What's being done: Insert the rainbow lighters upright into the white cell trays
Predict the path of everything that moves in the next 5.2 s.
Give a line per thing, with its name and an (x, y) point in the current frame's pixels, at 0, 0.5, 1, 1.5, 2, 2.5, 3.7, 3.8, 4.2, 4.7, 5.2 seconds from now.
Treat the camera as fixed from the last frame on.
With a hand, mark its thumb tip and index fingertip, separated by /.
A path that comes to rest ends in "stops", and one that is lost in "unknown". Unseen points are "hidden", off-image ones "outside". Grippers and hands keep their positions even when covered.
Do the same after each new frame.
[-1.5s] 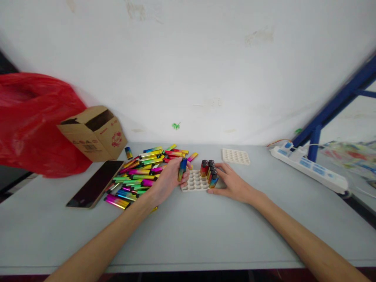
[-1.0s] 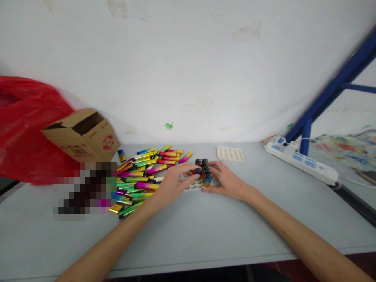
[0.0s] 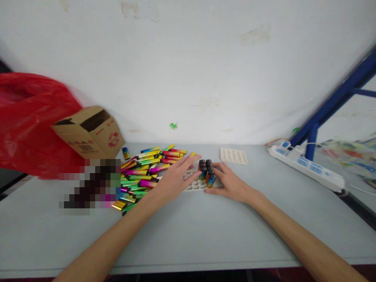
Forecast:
magenta and gold lighter: (159, 168) (161, 167) (173, 159) (179, 169) (179, 172) (182, 172) (203, 178) stops
silver and gold lighter: hidden hidden hidden hidden hidden hidden hidden hidden (157, 174) (169, 158) (178, 167)
left hand: (198, 172)/(201, 157) (163, 169)/(161, 169) (180, 162)/(181, 156) (189, 164)/(186, 174) (183, 163)/(181, 177) (186, 161)/(187, 170) (200, 178)/(194, 179) (193, 174)/(190, 173) (169, 178)/(166, 176) (173, 161)/(169, 160) (184, 156)/(185, 167)

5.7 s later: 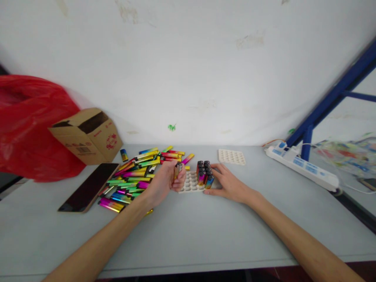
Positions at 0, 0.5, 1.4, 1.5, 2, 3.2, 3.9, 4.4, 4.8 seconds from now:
silver and gold lighter: (176, 173) (176, 171) (201, 184) stops
red and gold lighter: (182, 168) (182, 168) (182, 168) (182, 168) (182, 168) (171, 166) (170, 162) (169, 166) (167, 167)
left hand: (181, 162)/(178, 178) (178, 159)/(181, 174) (205, 185)/(206, 181) (205, 186)/(209, 179) (182, 168)/(185, 164) (173, 157)/(172, 152) (180, 160)/(179, 160) (174, 157)/(175, 170) (171, 159)/(174, 168)

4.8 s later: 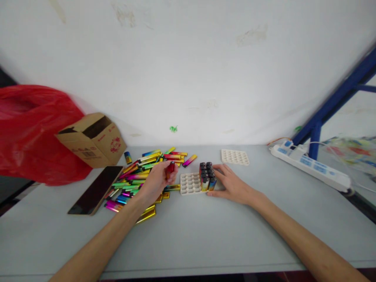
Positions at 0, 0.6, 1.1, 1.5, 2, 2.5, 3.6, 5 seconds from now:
red and gold lighter: (169, 170) (185, 167) (194, 171) stops
red and gold lighter: (172, 165) (172, 165) (172, 165) (172, 165) (172, 166) (170, 159) (168, 171) (196, 176)
left hand: (173, 162)/(176, 171) (190, 168)/(192, 168) (195, 172)/(197, 172) (182, 169)/(188, 157) (171, 168)/(175, 167) (173, 161)/(173, 155) (170, 161)/(171, 173) (194, 177)/(197, 171)

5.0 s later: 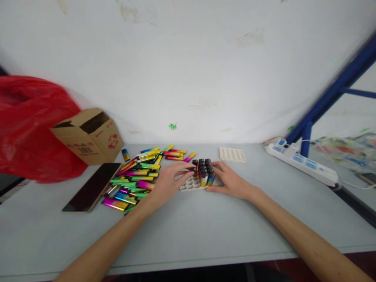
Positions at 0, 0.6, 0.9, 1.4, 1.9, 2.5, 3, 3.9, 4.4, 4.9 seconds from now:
left hand: (194, 173)/(196, 167) (196, 171)/(197, 165) (180, 159)/(183, 152) (174, 161)/(180, 157) (174, 159)/(175, 160) (177, 159)/(174, 153) (182, 159)/(183, 164) (178, 163)/(170, 173) (181, 162)/(175, 172) (188, 162)/(187, 168)

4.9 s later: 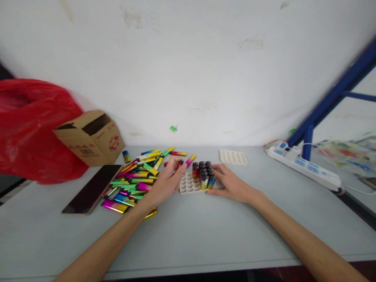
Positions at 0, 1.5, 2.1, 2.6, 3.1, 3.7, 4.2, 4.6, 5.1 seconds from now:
red and gold lighter: (177, 167) (196, 176) (196, 176) (196, 176) (196, 176) (196, 176) (196, 176) (196, 176) hidden
red and gold lighter: hidden hidden (173, 164) (169, 158) (176, 169) (176, 174) (176, 173) (191, 175) (196, 180)
left hand: (189, 165)/(187, 170) (193, 173)/(192, 162) (173, 166)/(177, 164) (174, 156)/(176, 153) (186, 160)/(181, 172) (182, 164)/(178, 179) (183, 161)/(182, 175) (192, 171)/(194, 169) (197, 181)/(201, 176)

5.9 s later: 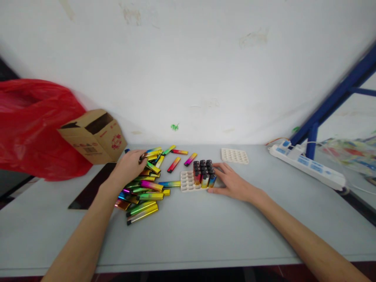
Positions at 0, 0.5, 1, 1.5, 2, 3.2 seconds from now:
silver and gold lighter: (150, 157) (153, 145) (162, 170) (176, 177) (176, 169) (178, 171)
left hand: (146, 158)/(149, 154) (155, 150)/(152, 146) (173, 152)/(174, 158) (182, 174)/(182, 161) (184, 161)/(188, 162) (185, 165)/(183, 177)

